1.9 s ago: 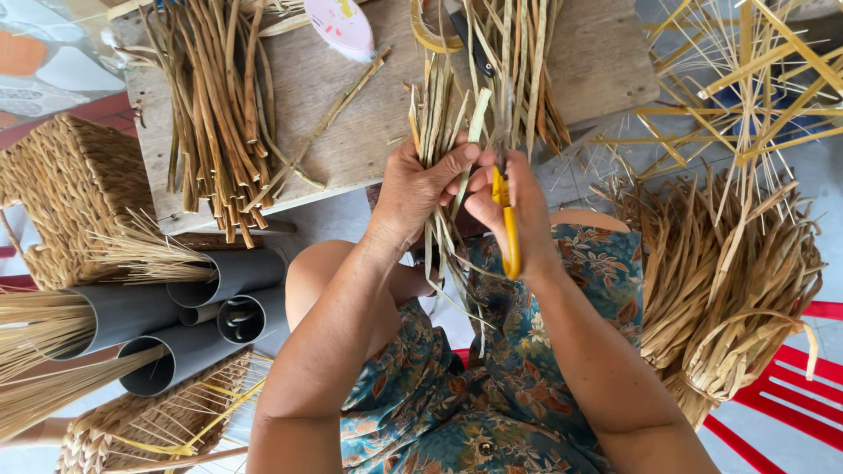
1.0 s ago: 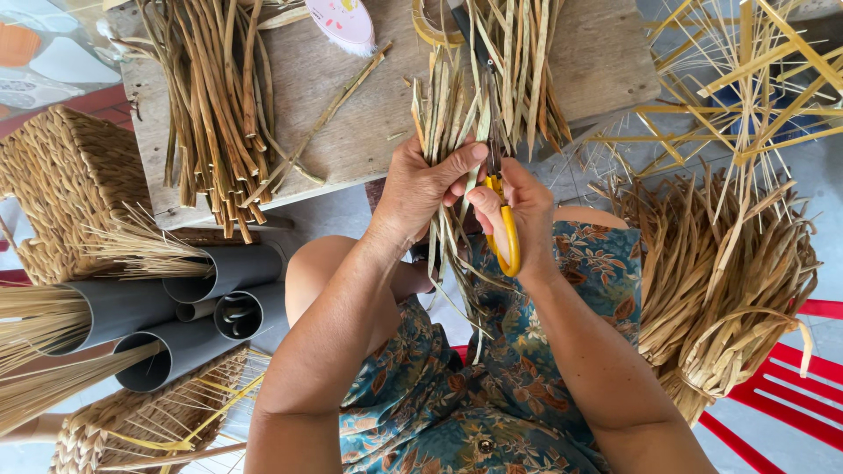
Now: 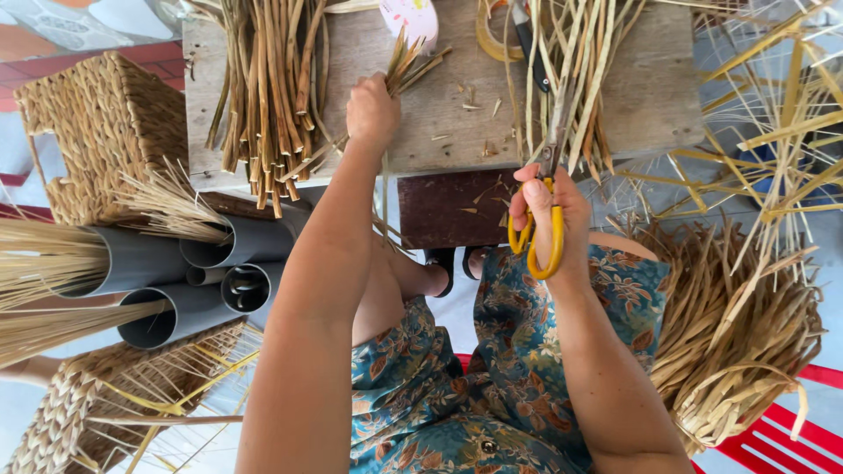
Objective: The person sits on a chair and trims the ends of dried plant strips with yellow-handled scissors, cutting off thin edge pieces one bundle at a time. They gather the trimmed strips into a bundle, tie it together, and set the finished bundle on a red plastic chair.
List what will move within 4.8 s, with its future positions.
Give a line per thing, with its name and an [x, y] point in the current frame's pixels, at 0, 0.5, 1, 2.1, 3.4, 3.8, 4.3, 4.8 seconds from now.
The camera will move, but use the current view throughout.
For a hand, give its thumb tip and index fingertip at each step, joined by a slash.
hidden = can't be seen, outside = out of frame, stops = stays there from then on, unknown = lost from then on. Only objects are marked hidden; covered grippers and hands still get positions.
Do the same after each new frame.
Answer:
yellow-handled scissors: [545, 187] [559, 183] [624, 172] [541, 200] [541, 200] [554, 197] [555, 194] [537, 204]
small bunch of dried strips: [386, 99] [403, 86] [496, 179] [484, 165] [497, 167] [491, 167] [489, 165] [479, 166]
thin greenish dried strip: [416, 74] [456, 61] [615, 178] [579, 144] [583, 153] [583, 146] [581, 163] [576, 153]
left hand: [398, 87]/[384, 78] [417, 78]/[403, 65] [523, 199]/[521, 188] [521, 151]/[520, 147] [536, 163]/[532, 159] [529, 161]/[527, 158] [526, 162]/[539, 157] [517, 159]/[517, 149]
right hand: [530, 181]/[521, 177] [538, 177]/[534, 168] [570, 172]/[606, 149] [509, 195]/[519, 179] [524, 192]/[521, 191] [517, 192]/[538, 174] [532, 210]/[518, 189] [521, 211]/[513, 187]

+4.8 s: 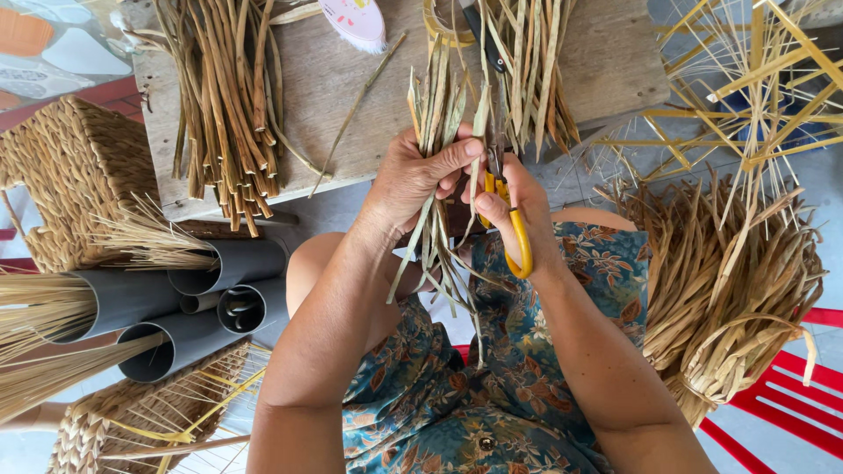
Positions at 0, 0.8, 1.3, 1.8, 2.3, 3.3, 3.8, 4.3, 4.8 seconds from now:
yellow-handled scissors: [498, 188] [496, 189] [516, 176] [504, 169] [615, 140] [626, 142] [508, 183] [506, 182] [515, 182]
small bunch of dried strips: [436, 158] [440, 160] [354, 113] [360, 102] [459, 159] [446, 161] stops
thin greenish dried strip: [354, 111] [354, 111] [354, 111] [368, 94] [528, 164] [483, 155] [489, 134] stops
left hand: [472, 146]/[472, 136] [476, 143]/[476, 142] [370, 75]/[378, 84] [367, 105]/[343, 94] [487, 178]/[481, 159] [479, 162]/[480, 149] [482, 147]/[479, 140] [489, 151]/[484, 147] [482, 154]/[480, 149]
right hand: [480, 198]/[475, 174] [475, 190]/[475, 183] [506, 172]/[493, 168] [484, 166]/[480, 159] [567, 138]/[598, 114] [589, 139]/[606, 115] [484, 189]/[485, 168] [487, 188]/[483, 163] [493, 179]/[495, 176]

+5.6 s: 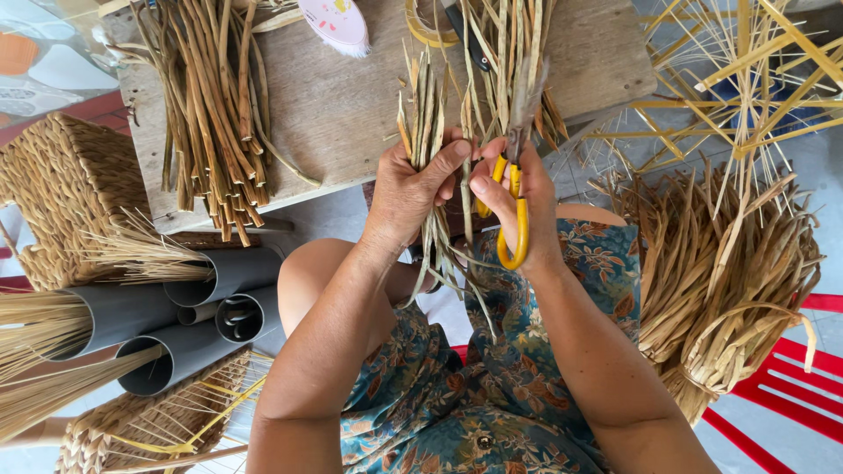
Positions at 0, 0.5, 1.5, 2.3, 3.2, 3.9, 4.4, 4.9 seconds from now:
yellow-handled scissors: [510, 175] [489, 187] [499, 169] [395, 103] [395, 120] stops
small bunch of dried strips: [428, 161] [425, 164] [387, 138] [333, 166] [448, 257] [552, 23] hidden hidden
large bundle of pale dried strips: [516, 59] [516, 59] [516, 59] [516, 59] [516, 59] [516, 59] [514, 34] [507, 74]
left hand: [461, 148]/[463, 138] [461, 152]/[463, 143] [409, 123]/[418, 121] [340, 139]/[363, 139] [520, 222]/[516, 216] [468, 9]/outside [525, 54]/[464, 72] [528, 106]/[500, 104]
right hand: [477, 180]/[490, 154] [460, 192]/[468, 175] [465, 182]/[478, 156] [373, 126]/[383, 104] [525, 200]/[476, 173] [553, 85]/[558, 96] [515, 71]/[539, 52] [503, 131]/[490, 122]

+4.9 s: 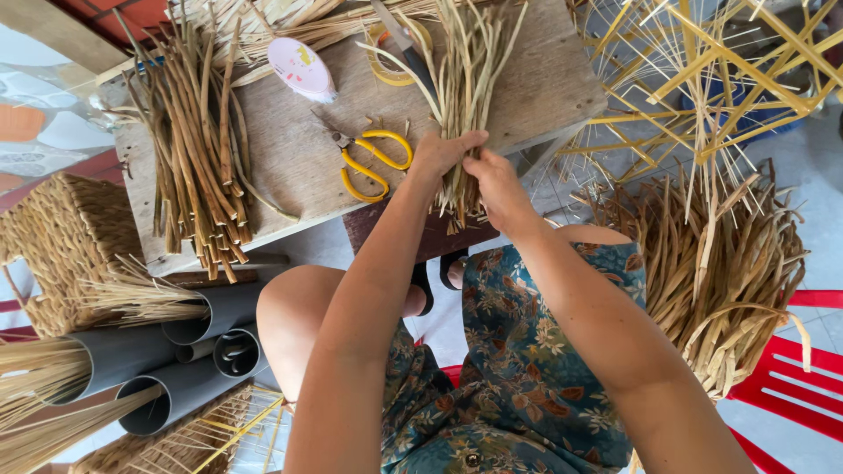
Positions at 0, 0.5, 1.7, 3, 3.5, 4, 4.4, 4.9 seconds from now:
large bundle of pale dried strips: [464, 105] [460, 84] [490, 92] [274, 283] [210, 166] [376, 105] [419, 113] [418, 114]
left hand: [486, 132]/[464, 131] [476, 124]/[459, 89] [496, 161]/[485, 144] [335, 373]/[336, 363] [274, 249]/[277, 258] [423, 166]/[420, 140] [454, 189]/[447, 160] [449, 188]/[440, 169]
right hand: [465, 157]/[454, 149] [473, 120]/[486, 59] [471, 77]/[474, 62] [538, 90]/[533, 84] [511, 101]/[507, 96] [469, 125]/[462, 115] [446, 141]/[451, 132] [456, 131]/[458, 122]

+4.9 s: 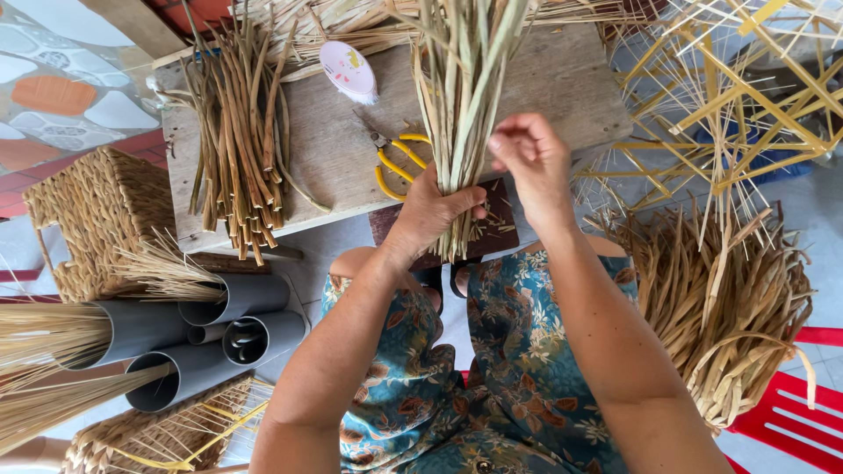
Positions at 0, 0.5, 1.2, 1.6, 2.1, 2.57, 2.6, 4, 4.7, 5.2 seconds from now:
large bundle of pale dried strips: [461, 118] [488, 125] [381, 105] [425, 111] [498, 140] [487, 145] [491, 147] [570, 279] [567, 269] [563, 269]
long tan dried strip: hidden [572, 79] [610, 121] [496, 156] [427, 137] [420, 119] [423, 117] [505, 306] [491, 294] [505, 252]
left hand: [483, 190]/[476, 172] [476, 200]/[451, 176] [407, 144]/[415, 144] [449, 163]/[448, 167] [481, 221]/[457, 156] [475, 222]/[466, 148] [475, 224]/[467, 149] [468, 316]/[488, 254] [496, 292]/[501, 270] [512, 303]/[488, 277]
right hand: [496, 136]/[499, 129] [543, 103]/[549, 94] [614, 103]/[609, 99] [515, 165]/[506, 163] [491, 164]/[487, 163] [513, 183]/[504, 176] [514, 183]/[504, 177] [495, 300]/[488, 292] [502, 293]/[489, 252] [500, 275]/[511, 268]

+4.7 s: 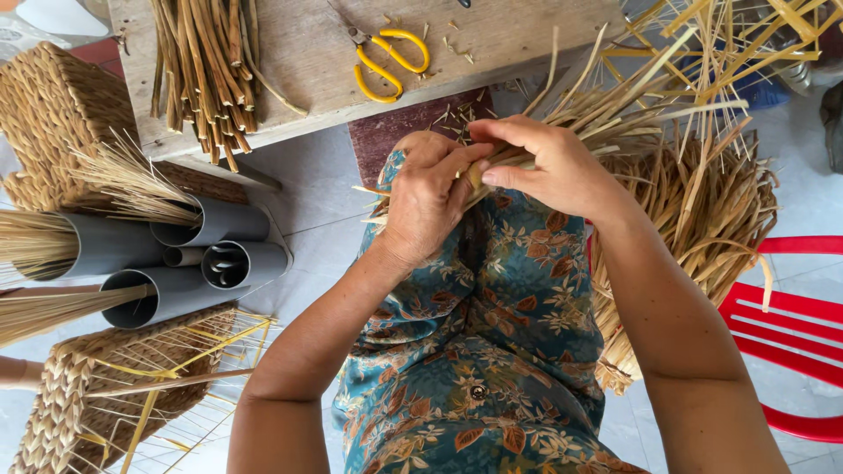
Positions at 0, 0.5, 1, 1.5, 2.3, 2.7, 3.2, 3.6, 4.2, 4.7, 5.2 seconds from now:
large bundle of pale dried strips: [553, 142] [548, 148] [550, 137] [550, 133] [554, 130] [552, 134] [554, 130] [554, 134] [561, 127] [537, 144] [543, 133]
long tan dried strip: [476, 174] [491, 133] hidden hidden hidden hidden hidden hidden hidden hidden hidden
left hand: [481, 170]/[486, 143] [496, 183]/[473, 155] [452, 171]/[457, 152] [455, 170]/[446, 157] [465, 169]/[461, 151] [479, 179]/[478, 164] [471, 173]/[466, 156] [475, 190]/[477, 170] [474, 175]/[458, 140] [474, 190]/[473, 152] [489, 182]/[479, 155]
right hand: [487, 175]/[474, 132] [485, 164]/[496, 157] [452, 205]/[476, 196] [454, 162]/[463, 156] [461, 146]/[471, 136] [453, 182]/[467, 180] [470, 148]/[483, 141] [458, 197]/[474, 193] [475, 147]/[490, 143] [494, 174]/[503, 170] [499, 173]/[503, 165]

